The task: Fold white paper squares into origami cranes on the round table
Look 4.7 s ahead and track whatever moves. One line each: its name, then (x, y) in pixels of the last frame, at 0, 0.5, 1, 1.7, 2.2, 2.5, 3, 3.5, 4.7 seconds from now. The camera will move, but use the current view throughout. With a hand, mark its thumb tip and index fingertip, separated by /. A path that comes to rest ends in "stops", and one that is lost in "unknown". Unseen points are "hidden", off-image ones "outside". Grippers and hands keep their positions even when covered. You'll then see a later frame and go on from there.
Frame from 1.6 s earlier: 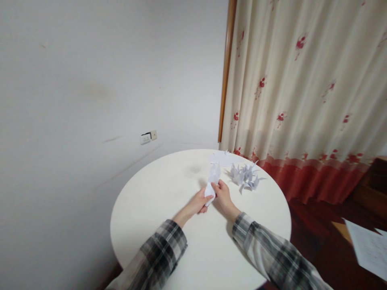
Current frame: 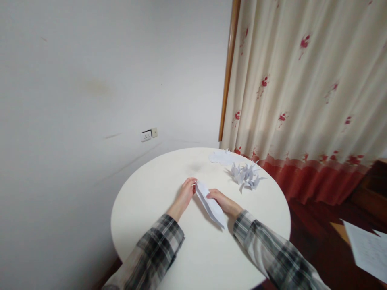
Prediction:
partly folded white origami paper: (210, 204) (206, 205) (205, 205) (208, 207) (208, 207) (208, 206) (204, 194) (201, 192) (205, 191)
left hand: (197, 180)/(197, 181) (198, 180)/(199, 183) (197, 179)/(199, 181) (196, 182)/(196, 182) (198, 180)/(197, 180) (197, 181)/(196, 178) (205, 186)/(204, 187) (206, 187)/(203, 182) (205, 183)/(205, 182)
right hand: (207, 198)/(208, 200) (204, 198)/(204, 200) (204, 199)/(206, 201) (205, 202)/(207, 203) (205, 202)/(208, 202) (205, 201)/(207, 202) (205, 187)/(204, 190) (209, 183)/(214, 185) (207, 187)/(211, 183)

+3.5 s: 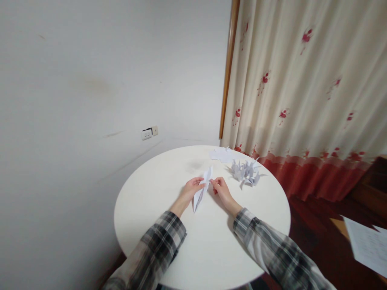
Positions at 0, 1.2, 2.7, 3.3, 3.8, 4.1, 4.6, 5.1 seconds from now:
partly folded white origami paper: (203, 189) (206, 189) (207, 186) (209, 181) (211, 178) (211, 178) (211, 178) (209, 182)

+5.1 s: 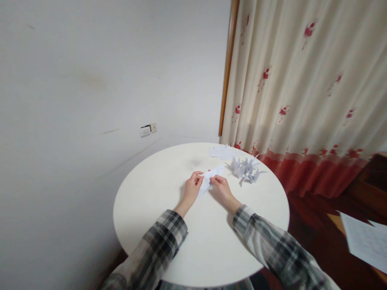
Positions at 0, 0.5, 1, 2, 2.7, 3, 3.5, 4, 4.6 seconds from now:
partly folded white origami paper: (208, 179) (205, 177) (206, 182) (206, 183) (207, 182) (205, 187) (202, 183) (207, 184) (207, 182)
left hand: (202, 178)/(203, 175) (197, 174)/(201, 172) (207, 181)/(208, 179) (209, 187)/(206, 175) (204, 180)/(203, 176) (207, 182)/(204, 176) (201, 178)/(202, 179) (205, 183)/(203, 180) (207, 179)/(206, 181)
right hand: (210, 179)/(211, 184) (213, 177)/(212, 175) (211, 179)/(214, 172) (213, 179)/(215, 171) (214, 180)/(215, 177) (212, 181)/(213, 179) (215, 178)/(214, 177) (212, 181)/(213, 184) (212, 180)/(215, 182)

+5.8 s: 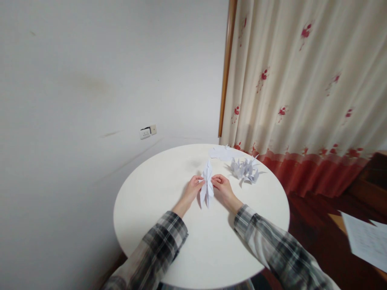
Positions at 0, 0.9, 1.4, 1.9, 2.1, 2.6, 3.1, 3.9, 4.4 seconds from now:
left hand: (206, 182)/(203, 180) (212, 185)/(209, 185) (206, 182)/(204, 184) (203, 181)/(206, 184) (199, 179)/(204, 180) (206, 181)/(208, 183) (203, 180)/(206, 180) (199, 179)/(200, 179) (200, 180)/(201, 179)

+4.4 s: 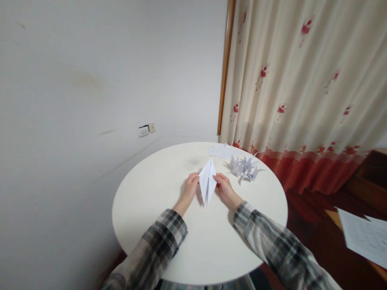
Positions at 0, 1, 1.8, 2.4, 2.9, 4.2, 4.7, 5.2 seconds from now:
left hand: (199, 178)/(200, 177) (200, 178)/(201, 180) (202, 178)/(201, 174) (200, 176)/(199, 177) (203, 179)/(202, 179) (209, 183)/(210, 176) (208, 183)/(205, 173) (208, 182)/(207, 176)
right hand: (213, 178)/(215, 177) (213, 177)/(214, 177) (213, 177)/(214, 176) (211, 180)/(211, 177) (210, 182)/(210, 178) (210, 178)/(211, 177) (208, 180)/(208, 177) (206, 183)/(206, 179)

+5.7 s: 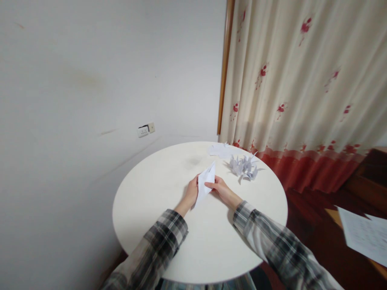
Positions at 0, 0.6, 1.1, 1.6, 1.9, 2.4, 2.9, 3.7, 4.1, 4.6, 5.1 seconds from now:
left hand: (206, 180)/(206, 177) (205, 183)/(208, 179) (202, 180)/(198, 176) (201, 178)/(197, 172) (203, 180)/(201, 170) (200, 184)/(199, 168) (197, 178)/(194, 171) (202, 179)/(199, 174) (205, 182)/(201, 176) (200, 181)/(195, 175) unknown
right hand: (205, 185)/(204, 179) (212, 175)/(210, 179) (213, 175)/(215, 180) (214, 176)/(215, 181) (216, 176)/(217, 181) (219, 175)/(220, 181) (223, 170)/(220, 179) (206, 183)/(212, 166) (217, 178)/(215, 167) (222, 172)/(219, 174) (223, 172)/(221, 176)

